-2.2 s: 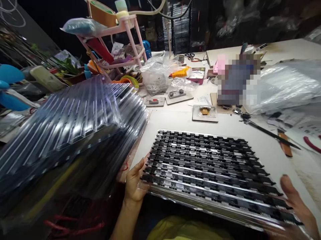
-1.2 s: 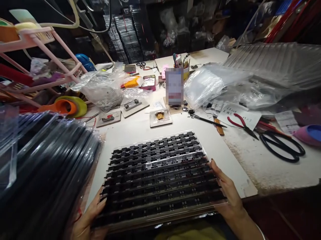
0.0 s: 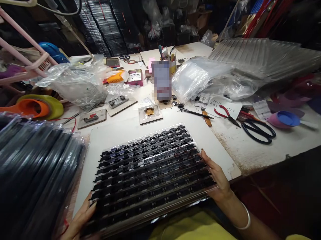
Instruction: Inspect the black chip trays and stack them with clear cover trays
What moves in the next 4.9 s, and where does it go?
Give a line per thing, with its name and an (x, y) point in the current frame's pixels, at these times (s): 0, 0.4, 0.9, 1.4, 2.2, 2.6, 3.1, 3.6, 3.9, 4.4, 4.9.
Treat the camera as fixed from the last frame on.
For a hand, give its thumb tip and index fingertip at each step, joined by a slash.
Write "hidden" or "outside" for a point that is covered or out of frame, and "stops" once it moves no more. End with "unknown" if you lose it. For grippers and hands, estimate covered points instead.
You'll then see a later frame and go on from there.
clear tray of black chips: (148, 175) (157, 171) (153, 167) (147, 167) (146, 163) (146, 163) (152, 163) (152, 161) (152, 161) (151, 161) (148, 160)
left hand: (98, 202)/(94, 185) (99, 201)/(101, 180) (93, 207)/(94, 184) (94, 203)/(92, 187) (88, 201)/(79, 184) (88, 204)/(81, 186) (93, 205)/(89, 183) (94, 208)/(90, 185) (93, 209)/(89, 184) (94, 206)/(91, 182) (90, 207)/(87, 186)
right hand: (198, 151)/(190, 154) (205, 152)/(195, 148) (201, 155)/(195, 145) (196, 153)/(193, 144) (195, 152)/(190, 142) (195, 152)/(189, 143) (202, 153)/(194, 147) (200, 159)/(194, 146) (200, 158)/(193, 145) (201, 153)/(193, 145) (201, 150)/(193, 145)

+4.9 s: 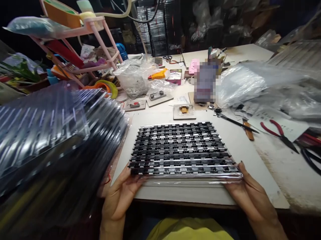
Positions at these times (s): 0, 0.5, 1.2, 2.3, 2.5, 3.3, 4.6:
left hand: (130, 170)/(130, 154) (127, 170)/(128, 153) (125, 170)/(127, 156) (126, 171)/(130, 166) (126, 171)/(130, 167) (126, 171)/(132, 166) (123, 170)/(130, 168)
right hand: (238, 159)/(228, 151) (239, 164)/(229, 154) (240, 166)/(227, 152) (240, 166)/(234, 154) (240, 166)/(233, 153) (241, 171)/(230, 164) (241, 172)/(231, 170)

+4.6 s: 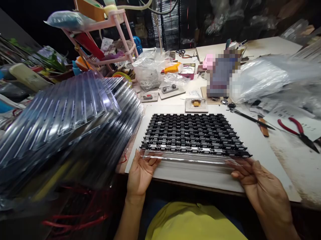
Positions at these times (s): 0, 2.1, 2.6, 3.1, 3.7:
clear tray of black chips: (192, 135) (199, 155) (196, 151) (195, 150) (191, 139)
left hand: (139, 151)/(146, 149) (142, 164)/(148, 167) (144, 168)/(146, 162) (142, 166)/(142, 157) (154, 161)/(146, 145)

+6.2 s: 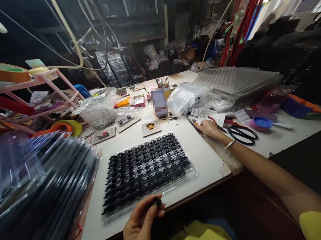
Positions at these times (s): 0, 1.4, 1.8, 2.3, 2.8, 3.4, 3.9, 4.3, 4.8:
orange-handled knife: (199, 126) (161, 210) (168, 213) (171, 229) outside (178, 189) (166, 203) stops
small black chip with metal pins: hidden (151, 204) (153, 208) (164, 224) (162, 215) (156, 202) (158, 203) stops
right hand: (194, 124)/(200, 129) (161, 218)/(162, 215) (163, 224)/(166, 218) (172, 225)/(160, 224) (173, 220)/(160, 216) (185, 190)/(173, 177) (171, 207)/(162, 203) (172, 209)/(160, 200) (175, 210)/(160, 198)

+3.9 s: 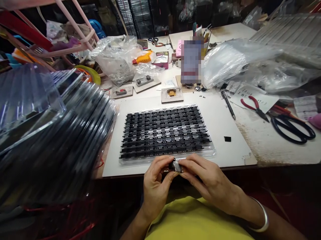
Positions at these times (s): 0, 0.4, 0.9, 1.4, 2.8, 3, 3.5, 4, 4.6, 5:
orange-handled knife: (181, 168) (181, 169) (183, 169) (189, 171) (186, 165) (185, 165) (183, 169) (235, 118) (240, 124) (240, 124)
left hand: (175, 171)/(174, 160) (176, 171)/(175, 159) (176, 171)/(175, 160) (176, 172)/(175, 159) (174, 171)/(175, 160) (174, 171)/(175, 160) (176, 173)/(175, 161) (174, 171)/(171, 159) (172, 161)/(174, 163) (174, 161)/(174, 162)
right hand: (185, 172)/(176, 167) (185, 174)/(175, 163) (189, 176)/(176, 163) (188, 177)/(176, 164) (189, 167)/(177, 159) (189, 169)/(177, 160) (187, 174)/(174, 162) (229, 122)/(225, 115) (225, 140)/(226, 137) (222, 148)/(222, 141)

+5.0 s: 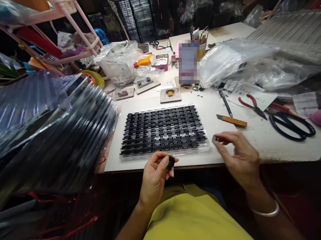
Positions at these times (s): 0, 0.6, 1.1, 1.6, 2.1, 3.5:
small black chip with metal pins: (171, 162) (173, 163) (177, 161) (178, 164) (174, 164) (179, 169)
small black square cap: (217, 139) (174, 163) hidden hidden hidden hidden
left hand: (168, 156)/(169, 158) (170, 157)/(171, 159) (178, 167)/(175, 157) (175, 167)/(177, 158) (178, 167)/(180, 159) (176, 176)/(182, 172)
right hand: (215, 144)/(215, 137) (178, 168)/(176, 163) (184, 166)/(180, 159) (185, 163)/(182, 160) (181, 161)/(179, 165) (183, 166)/(184, 172)

